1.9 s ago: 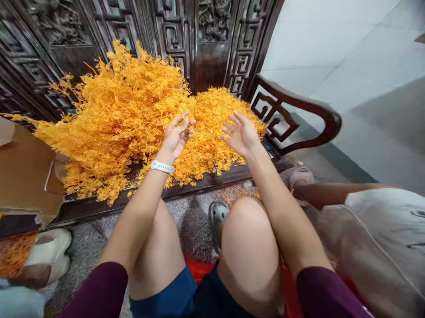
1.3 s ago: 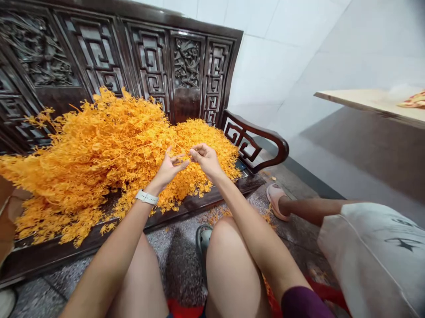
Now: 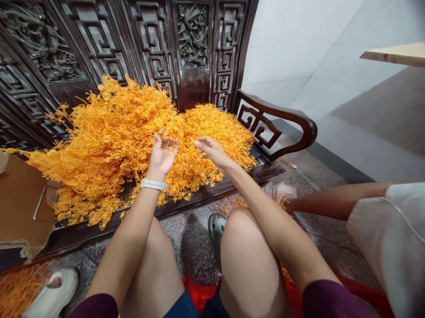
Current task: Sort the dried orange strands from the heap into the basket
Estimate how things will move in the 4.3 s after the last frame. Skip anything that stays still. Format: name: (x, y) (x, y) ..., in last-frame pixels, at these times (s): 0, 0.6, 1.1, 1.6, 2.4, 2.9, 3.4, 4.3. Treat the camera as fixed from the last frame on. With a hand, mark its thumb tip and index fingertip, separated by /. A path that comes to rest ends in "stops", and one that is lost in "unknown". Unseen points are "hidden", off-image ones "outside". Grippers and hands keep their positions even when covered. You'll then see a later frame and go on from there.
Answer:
dried orange sprig: (171, 141) (192, 146) (175, 143) (170, 138) (184, 139) (174, 140) (177, 142) (184, 146)
left hand: (157, 129)/(166, 132) (197, 147)/(194, 151) (186, 138)/(183, 145) (173, 130)/(174, 141) (178, 134)/(180, 142) (180, 135)/(176, 141) unknown
right hand: (192, 146)/(195, 143) (205, 134)/(208, 134) (185, 164)/(188, 165) (214, 121)/(204, 130) (200, 131)/(203, 140) (183, 159)/(182, 163) (187, 136)/(182, 141) (189, 146)/(192, 148)

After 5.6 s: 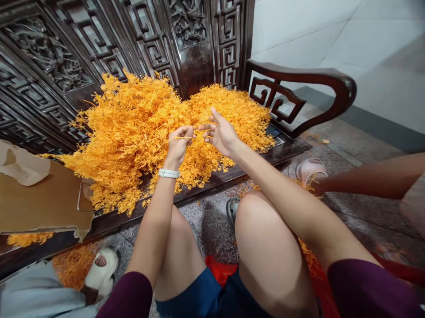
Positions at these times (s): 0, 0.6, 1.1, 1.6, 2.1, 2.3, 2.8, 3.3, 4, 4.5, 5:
dried orange sprig: (189, 134) (193, 134) (191, 132) (184, 151) (157, 139) (163, 137) (188, 159) (159, 142) (170, 136) (189, 136) (193, 133)
left hand: (196, 126)/(194, 131) (197, 133)/(194, 140) (194, 123)/(190, 136) (181, 133)/(177, 139) (162, 122)/(173, 130) (172, 122)/(179, 131) (206, 140)/(202, 149) (167, 130)/(166, 136) (157, 127)/(172, 127) (190, 130)/(174, 123) (198, 130)/(195, 131)
right hand: (207, 106)/(205, 116) (198, 128)/(200, 129) (194, 135)/(196, 135) (181, 150)/(199, 156) (212, 106)/(208, 121) (212, 112)/(215, 119) (198, 130)/(205, 139) (185, 190)/(196, 189) (187, 148)/(191, 143) (198, 126)/(201, 124) unknown

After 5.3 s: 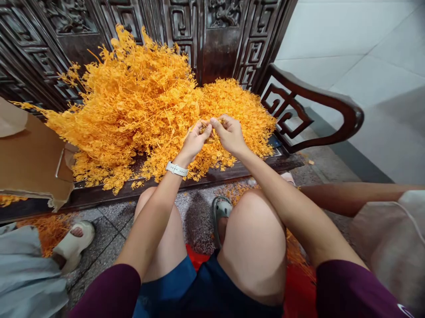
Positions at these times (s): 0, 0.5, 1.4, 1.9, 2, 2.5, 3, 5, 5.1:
dried orange sprig: (206, 125) (208, 122) (202, 118) (206, 118) (205, 117) (180, 116) (193, 125) (181, 118) (184, 115)
left hand: (213, 124)/(211, 127) (217, 123)/(218, 127) (207, 123)/(209, 124) (202, 122)/(210, 127) (199, 122)/(207, 126) (174, 108)/(183, 104) (192, 112)/(197, 109) (199, 117)/(192, 123) (198, 117)/(195, 121)
right hand: (212, 115)/(215, 127) (218, 114)/(222, 125) (211, 103)/(211, 119) (217, 100)/(214, 115) (224, 98)/(217, 114) (220, 122)/(215, 130) (207, 116)/(203, 131) (228, 227)/(237, 242) (248, 225)/(254, 241)

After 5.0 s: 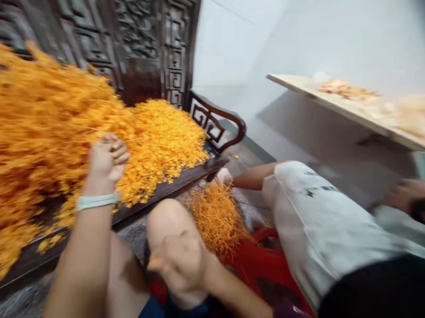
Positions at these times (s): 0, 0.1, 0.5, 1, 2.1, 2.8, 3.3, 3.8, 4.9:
dried orange sprig: (106, 137) (110, 134) (108, 153) (113, 145) (108, 139) (115, 149) (145, 163) (183, 180) hidden
left hand: (130, 134)/(122, 140) (128, 134)/(125, 139) (115, 140)/(112, 144) (122, 140)/(120, 141) (99, 133)/(110, 138) (91, 144)/(106, 136) unknown
right hand: (175, 234)/(187, 244) (192, 224)/(201, 235) (205, 222)/(207, 225) (183, 115)/(176, 120) (130, 288)/(139, 292) (181, 275)/(180, 281) (405, 294)/(359, 250) (180, 229)/(177, 213) outside

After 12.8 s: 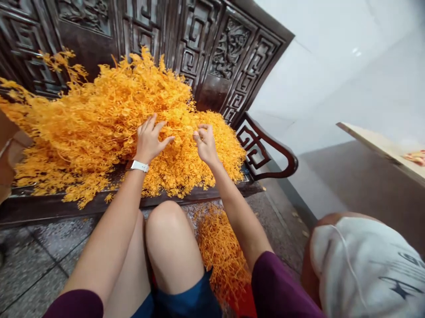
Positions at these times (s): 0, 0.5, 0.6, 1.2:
long leafy dried orange sprig: (183, 131) (211, 145) (214, 148) (248, 180)
left hand: (174, 139)/(168, 123) (175, 139)/(170, 124) (175, 140)/(170, 124) (191, 139)/(186, 127)
right hand: (194, 133)/(194, 141) (235, 141)/(234, 151) (238, 144)/(237, 154) (283, 157)/(276, 165)

